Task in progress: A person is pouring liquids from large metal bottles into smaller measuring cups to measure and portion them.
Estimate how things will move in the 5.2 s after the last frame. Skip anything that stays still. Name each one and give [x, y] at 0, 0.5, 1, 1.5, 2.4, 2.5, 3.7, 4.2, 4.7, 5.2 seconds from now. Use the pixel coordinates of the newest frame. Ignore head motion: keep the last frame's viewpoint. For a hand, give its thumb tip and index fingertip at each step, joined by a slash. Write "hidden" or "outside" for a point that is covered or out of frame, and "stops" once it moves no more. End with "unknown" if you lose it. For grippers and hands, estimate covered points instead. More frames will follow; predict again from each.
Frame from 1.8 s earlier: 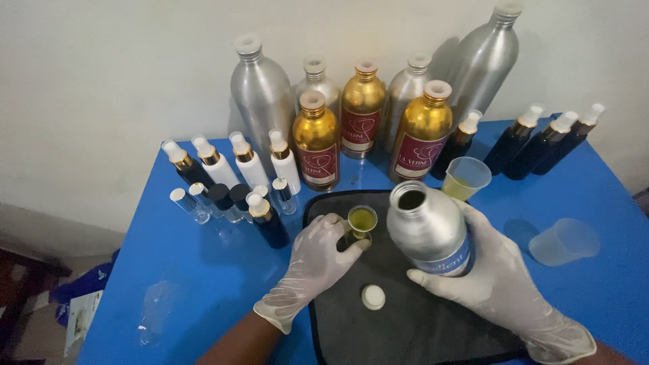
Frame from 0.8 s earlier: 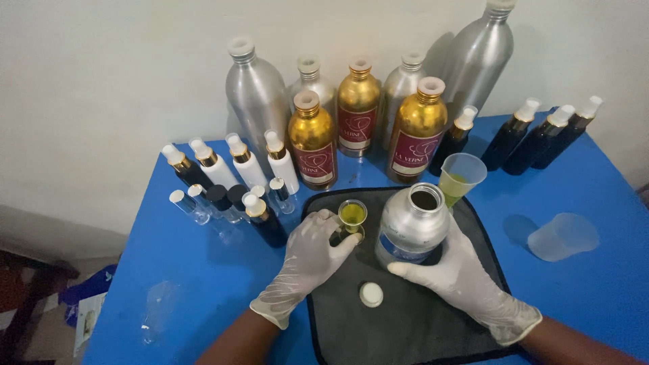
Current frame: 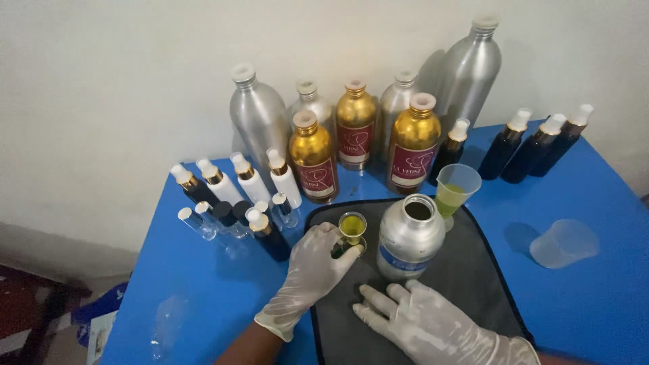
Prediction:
silver metal bottle with blue label: [410, 240] [410, 240] [410, 240] [410, 240] [410, 240] [410, 240] [410, 240] [410, 240] [406, 242] [394, 149]
white bottle cap: [389, 276] [406, 242] [428, 201] [422, 206] hidden hidden [424, 210] [425, 205] [426, 203] [419, 74]
right hand: [390, 332]/[363, 303] [395, 340]/[381, 322] [439, 226]/[448, 211] [440, 227]/[442, 212] [439, 229]/[411, 209] [432, 227]/[410, 207] [427, 232]/[416, 194] [410, 235]/[418, 191] [408, 226]/[415, 192] [391, 94]/[415, 74]

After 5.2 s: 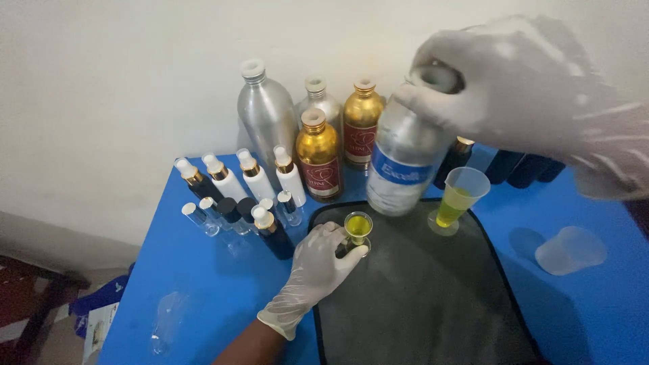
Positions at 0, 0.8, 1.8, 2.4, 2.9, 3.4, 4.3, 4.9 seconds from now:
silver metal bottle with blue label: [408, 152] [374, 160] [372, 158] stops
white bottle cap: [436, 78] hidden [374, 109] stops
short clear plastic beaker: [569, 251] [569, 251] [569, 251] [569, 251] [569, 251] [569, 251] [399, 236] [401, 234]
right hand: [407, 97]/[431, 77] [363, 124]/[387, 107] [359, 119]/[385, 111] [361, 119]/[381, 89] [468, 281]/[483, 245] [547, 264]/[581, 232] [391, 256]/[395, 216] [460, 235]/[471, 197]

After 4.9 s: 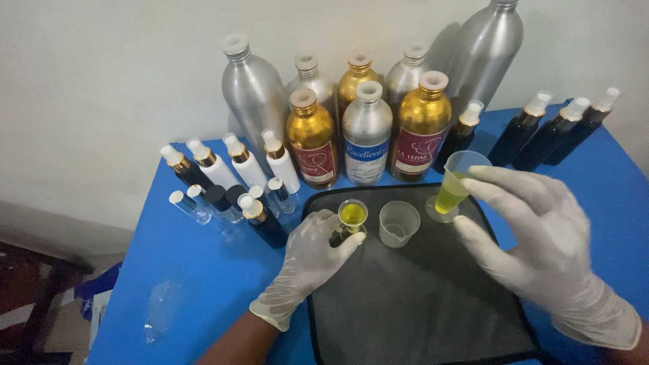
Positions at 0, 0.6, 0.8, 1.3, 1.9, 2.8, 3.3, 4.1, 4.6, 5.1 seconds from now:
left hand: [363, 238]/[343, 228] [362, 238]/[343, 224] [361, 237]/[342, 224] [363, 238]/[345, 223] [364, 236]/[344, 223] [361, 235]/[347, 220] [365, 237]/[350, 221] [362, 237]/[351, 216] [362, 236]/[349, 219] [360, 237]/[347, 221]
right hand: [460, 224]/[472, 183] [477, 232]/[490, 201] [458, 236]/[477, 187] [439, 217]/[465, 190] [441, 209]/[461, 191] [441, 206]/[458, 188] [437, 209]/[448, 189] [444, 216]/[459, 184] [448, 211]/[466, 184] [459, 209]/[483, 174]

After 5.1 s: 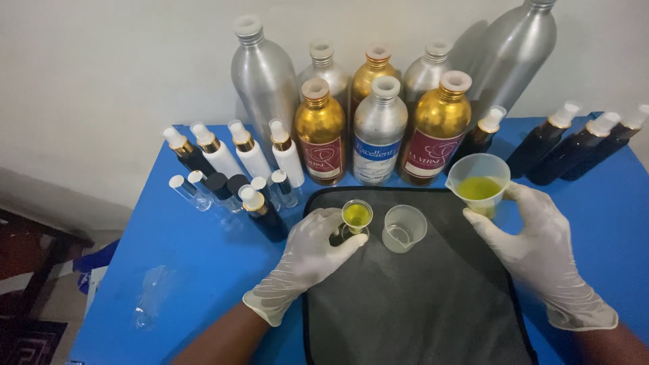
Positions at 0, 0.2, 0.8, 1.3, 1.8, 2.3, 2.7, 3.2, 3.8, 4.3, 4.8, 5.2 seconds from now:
tall conical measuring cup: [479, 187] [476, 188] [468, 190] [466, 194] [467, 195] [467, 195] [466, 198] [468, 194] [466, 198] [463, 196] stops

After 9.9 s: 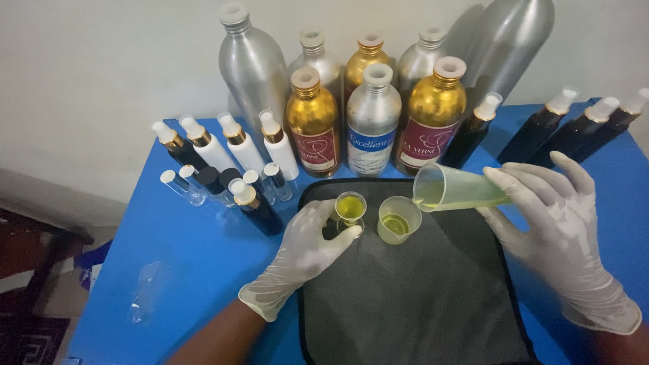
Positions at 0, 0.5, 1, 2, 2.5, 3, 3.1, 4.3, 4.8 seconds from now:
small conical measuring cup: [350, 211] [350, 211] [350, 211] [347, 205] [352, 203] [359, 203] [361, 204] [371, 205] [374, 205]
left hand: [357, 232]/[346, 207] [357, 229]/[345, 210] [357, 229]/[346, 210] [359, 227]/[350, 206] [360, 227]/[350, 197] [362, 229]/[352, 204] [361, 229]/[352, 204] [363, 229]/[360, 199] [363, 229]/[362, 198]

